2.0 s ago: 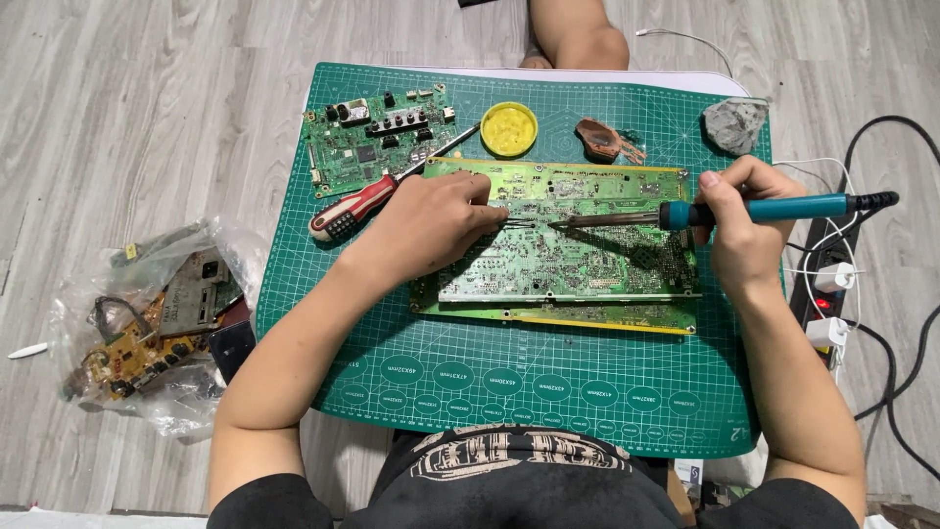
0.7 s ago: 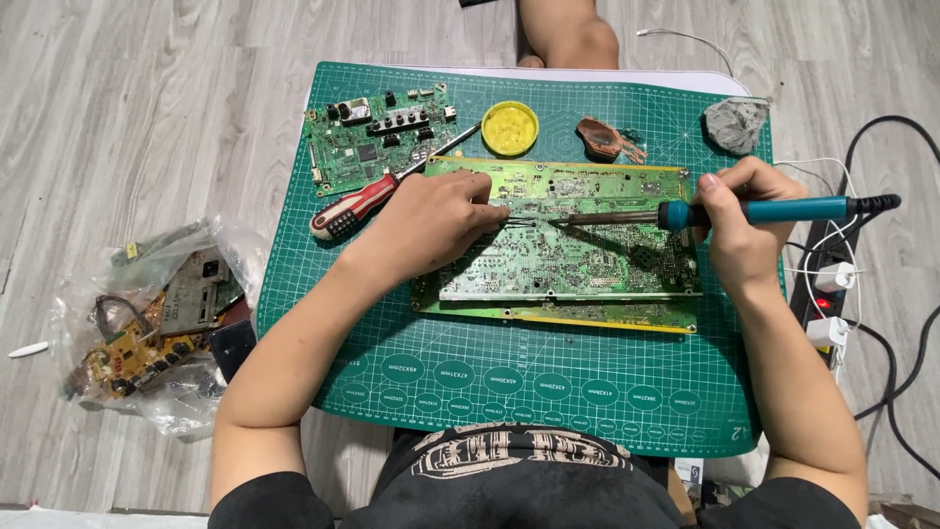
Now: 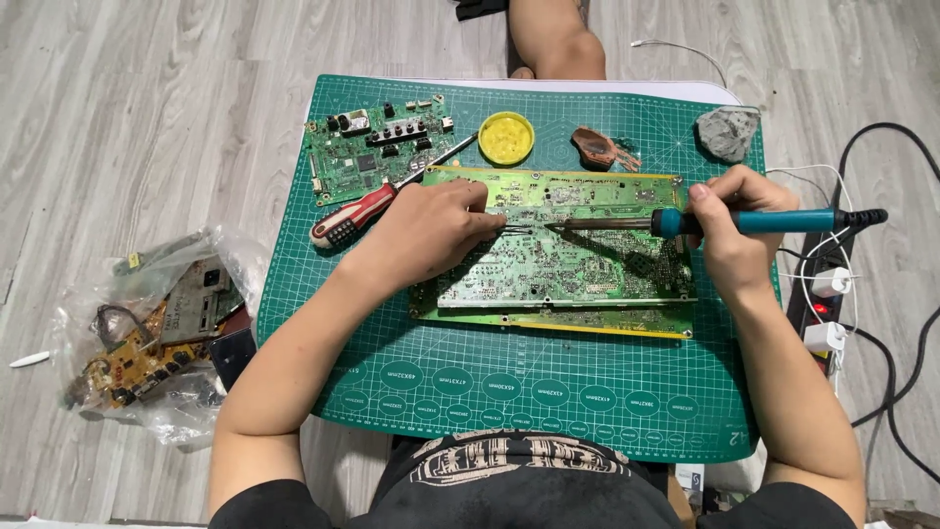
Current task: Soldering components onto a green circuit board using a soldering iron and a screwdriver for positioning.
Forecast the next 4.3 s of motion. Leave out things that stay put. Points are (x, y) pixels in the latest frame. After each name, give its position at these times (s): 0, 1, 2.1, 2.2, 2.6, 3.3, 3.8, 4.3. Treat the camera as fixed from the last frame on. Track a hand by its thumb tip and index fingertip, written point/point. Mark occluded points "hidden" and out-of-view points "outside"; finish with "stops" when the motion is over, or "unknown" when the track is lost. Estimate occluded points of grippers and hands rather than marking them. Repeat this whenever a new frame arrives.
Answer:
left hand: (490, 229)/(499, 219) (491, 229)/(498, 218) (493, 230)/(493, 220) (493, 231)/(493, 221) (487, 233)/(497, 221) (489, 233)/(493, 224) (491, 230)/(506, 223) (495, 233)/(518, 223)

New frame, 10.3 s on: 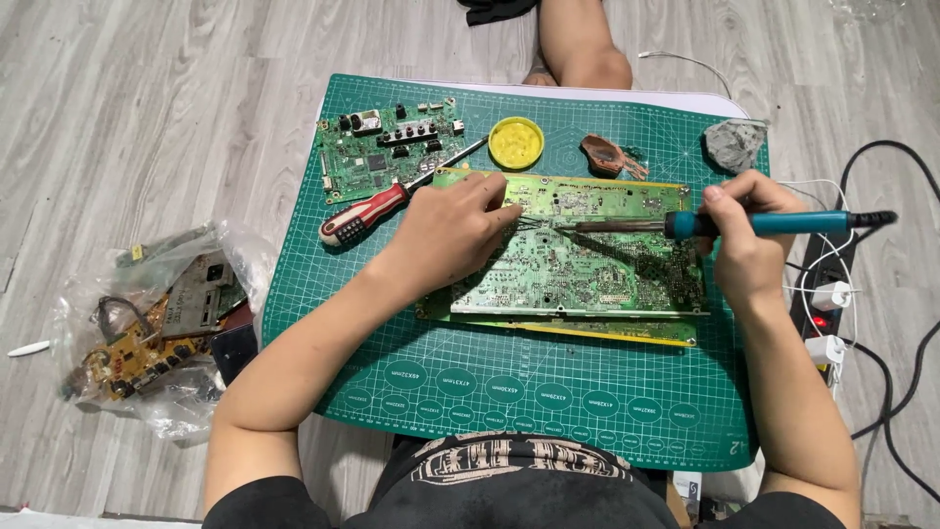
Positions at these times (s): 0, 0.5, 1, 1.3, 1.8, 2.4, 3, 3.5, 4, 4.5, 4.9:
right hand: (711, 192)/(714, 214) (716, 193)/(716, 215) (698, 197)/(703, 221) (703, 199)/(709, 222) (713, 207)/(713, 230) (711, 202)/(712, 227) (702, 201)/(701, 223) (693, 204)/(698, 228) (695, 204)/(698, 223) (702, 203)/(704, 226) (702, 198)/(707, 222)

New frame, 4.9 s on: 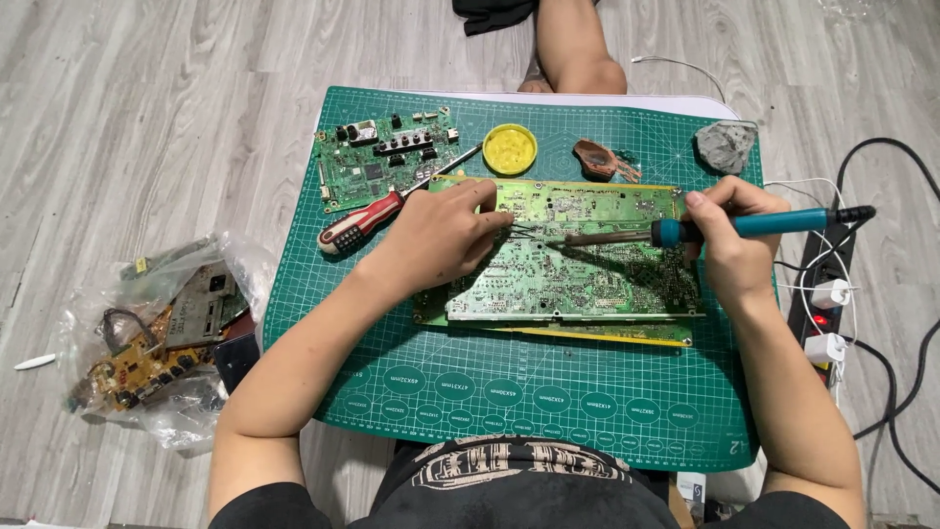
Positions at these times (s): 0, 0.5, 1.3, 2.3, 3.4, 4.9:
right hand: (694, 198)/(700, 222) (702, 194)/(704, 219) (699, 196)/(700, 219) (712, 196)/(711, 225) (715, 188)/(709, 211) (701, 194)/(695, 155)

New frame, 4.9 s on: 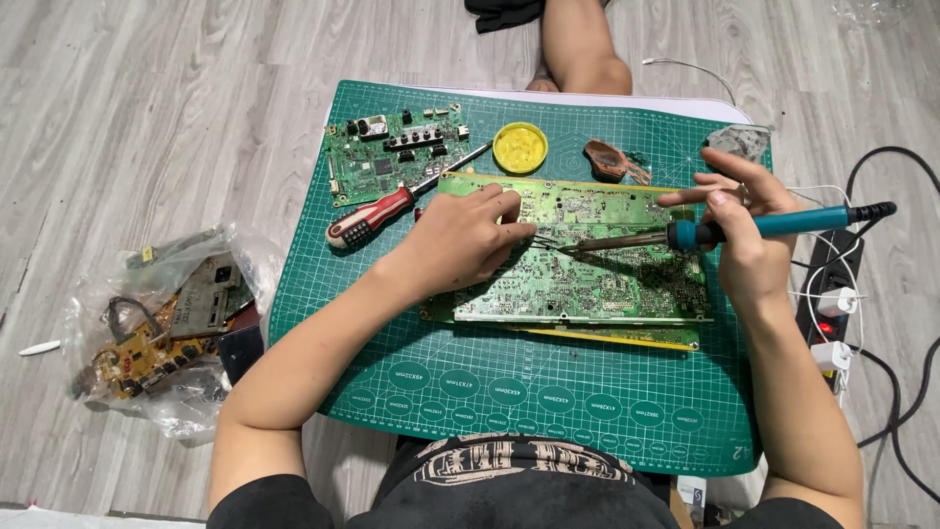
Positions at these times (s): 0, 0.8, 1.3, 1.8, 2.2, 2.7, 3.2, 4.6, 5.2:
right hand: (714, 196)/(709, 157) (713, 197)/(703, 180) (718, 194)/(714, 213) (721, 196)/(730, 226) (720, 195)/(726, 224) (720, 197)/(726, 226) (718, 193)/(728, 220) (720, 202)/(728, 230) (718, 202)/(729, 228)

